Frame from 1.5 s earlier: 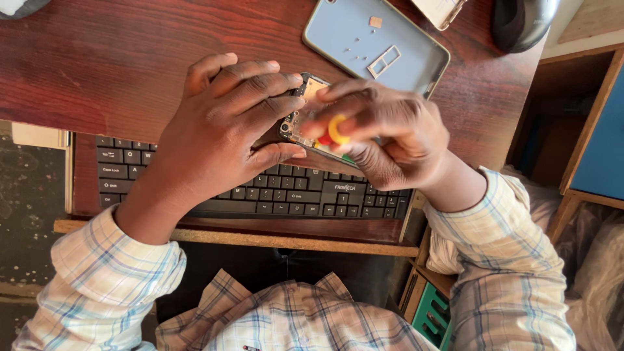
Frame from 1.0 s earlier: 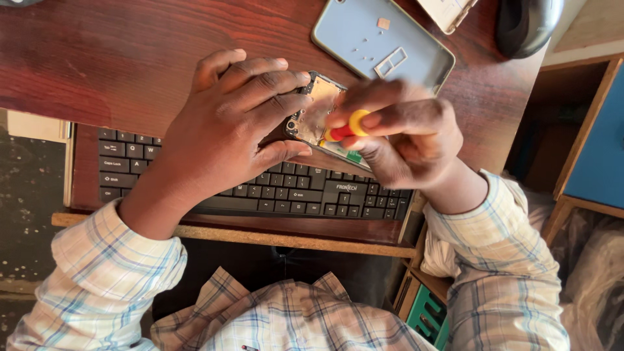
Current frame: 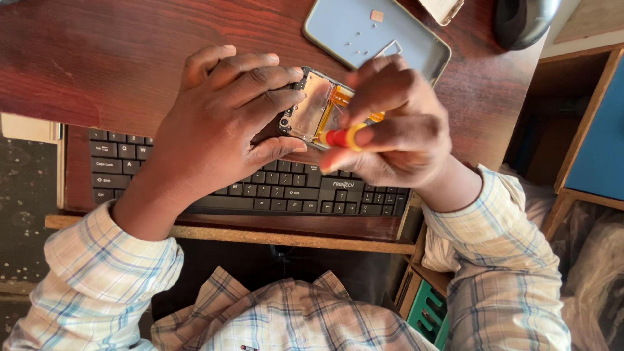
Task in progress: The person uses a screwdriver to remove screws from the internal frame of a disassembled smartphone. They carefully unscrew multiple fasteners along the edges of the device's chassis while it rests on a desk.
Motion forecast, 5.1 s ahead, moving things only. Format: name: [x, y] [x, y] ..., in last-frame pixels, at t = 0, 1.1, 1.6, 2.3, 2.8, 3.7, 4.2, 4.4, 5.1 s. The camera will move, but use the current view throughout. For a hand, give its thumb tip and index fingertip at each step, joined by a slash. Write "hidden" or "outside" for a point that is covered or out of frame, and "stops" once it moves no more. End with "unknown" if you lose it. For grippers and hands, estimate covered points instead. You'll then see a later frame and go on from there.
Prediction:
red and yellow screwdriver: [342, 137] [336, 132] [353, 120] [360, 126] [439, 75] [334, 118] [322, 122] [326, 123] [286, 124]
left hand: [301, 155]/[297, 94] [305, 155]/[299, 94] [303, 154]/[299, 95] [305, 159]/[303, 110] [342, 111]/[330, 106] [305, 158]/[277, 102] [305, 152]/[277, 107] [305, 151]/[276, 108] [300, 143]/[275, 103]
right hand: [335, 175]/[361, 140] [339, 146]/[348, 127] [358, 135]/[375, 107] [363, 141]/[384, 114] [447, 81]/[503, 55] [338, 141]/[355, 100] [326, 146]/[341, 112] [326, 146]/[341, 114] [282, 162]/[299, 124]

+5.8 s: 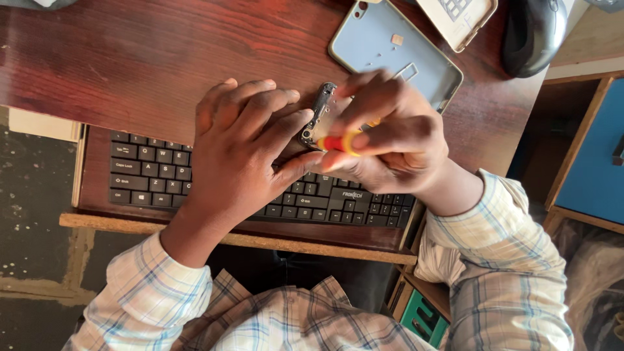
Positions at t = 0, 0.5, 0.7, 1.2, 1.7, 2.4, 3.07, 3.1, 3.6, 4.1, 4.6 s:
red and yellow screwdriver: [336, 143] [339, 146] [329, 140] [334, 143] [345, 153] [343, 138] [368, 132] [371, 126] [356, 117] [356, 117] [361, 111]
left hand: [326, 159]/[303, 113] [328, 158]/[303, 113] [329, 153]/[307, 109] [328, 155]/[305, 113] [325, 158]/[306, 115] [328, 158]/[307, 113] [319, 145]/[308, 134] [318, 144]/[307, 133] stops
right hand: [328, 176]/[357, 143] [333, 196]/[350, 151] [331, 174]/[345, 144] [337, 172]/[339, 150] [331, 175]/[350, 155] [345, 156]/[355, 130] [369, 150]/[389, 121] [372, 147]/[392, 116] [360, 129]/[374, 108] [357, 130]/[376, 107] [338, 138]/[389, 100]

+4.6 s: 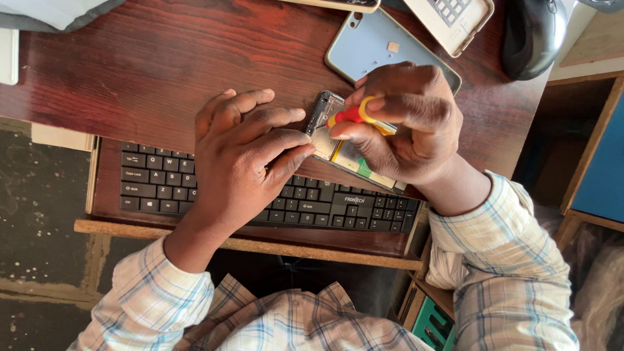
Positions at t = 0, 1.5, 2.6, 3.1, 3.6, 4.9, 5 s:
red and yellow screwdriver: [350, 115] [350, 121] [364, 123] [366, 117] [358, 117] [463, 71] [477, 62]
left hand: [315, 148]/[301, 140] [318, 145]/[308, 137] [318, 122]/[311, 113] [317, 119]/[315, 107] [316, 118]/[316, 105] [343, 91]/[339, 88] [352, 82]/[350, 76]
right hand: [331, 142]/[374, 103] [339, 159]/[369, 114] [347, 149]/[383, 121] [364, 128]/[386, 107] [361, 135]/[377, 113] [473, 78]/[533, 54] [491, 69]/[551, 44]

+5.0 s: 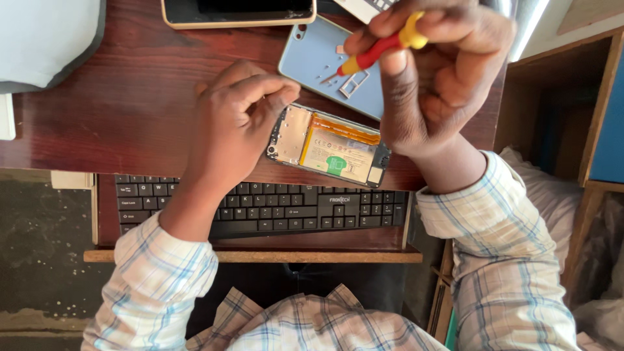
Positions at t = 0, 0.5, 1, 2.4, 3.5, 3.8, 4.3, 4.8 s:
red and yellow screwdriver: [374, 53] [385, 38] [357, 52] [374, 69] [289, 129] [291, 129] [279, 125] [280, 120]
left hand: [295, 92]/[293, 87] [305, 73]/[301, 61] [260, 60]/[258, 57] [300, 77]/[305, 64] [298, 168]/[265, 154] stops
right hand: [390, 56]/[432, 22] [397, 49]/[438, 11] [368, 59]/[404, 26] [376, 82]/[420, 43] [290, 151]/[299, 120] [280, 156]/[298, 121] [284, 155]/[297, 115] [287, 146]/[289, 103]

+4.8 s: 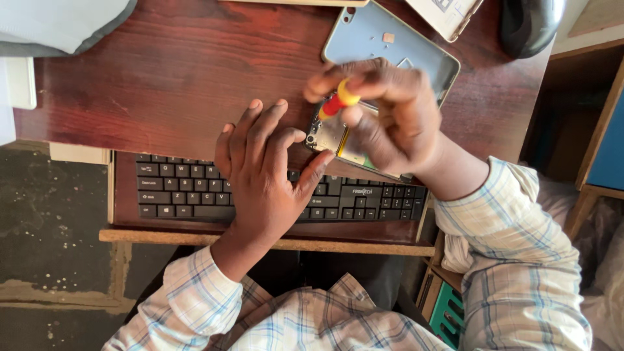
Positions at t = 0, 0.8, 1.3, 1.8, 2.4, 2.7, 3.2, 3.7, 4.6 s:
red and yellow screwdriver: [334, 103] [340, 103] [344, 87] [345, 91] [350, 87] [346, 88] [347, 88] [346, 102] [347, 95]
left hand: [330, 153]/[299, 137] [319, 167]/[299, 98] [315, 134]/[307, 103] [312, 117]/[311, 97] [306, 115]/[305, 101] [302, 115]/[305, 102] [304, 114]/[303, 101] [304, 114]/[304, 101] [298, 109]/[302, 96]
right hand: [336, 132]/[348, 86] [340, 132]/[354, 95] [337, 111]/[352, 74] [337, 117]/[356, 78] [349, 99]/[366, 71] [345, 100]/[364, 73] [346, 99]/[365, 75] [335, 130]/[359, 97] [344, 111]/[367, 86]

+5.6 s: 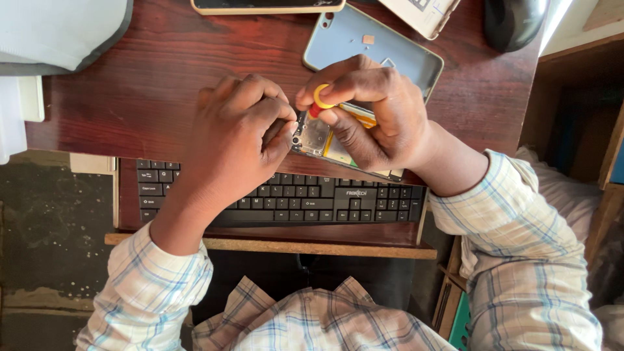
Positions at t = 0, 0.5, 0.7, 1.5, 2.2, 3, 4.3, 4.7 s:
red and yellow screwdriver: [319, 102] [321, 96] [319, 98] hidden [427, 12] [432, 12] [291, 136] [293, 142]
left hand: [287, 129]/[284, 121] [302, 130]/[288, 126] [308, 125]/[291, 121] [336, 66]/[328, 72] [354, 47]/[345, 46] [351, 53]/[343, 50] [297, 165]/[284, 118] [297, 162]/[292, 116]

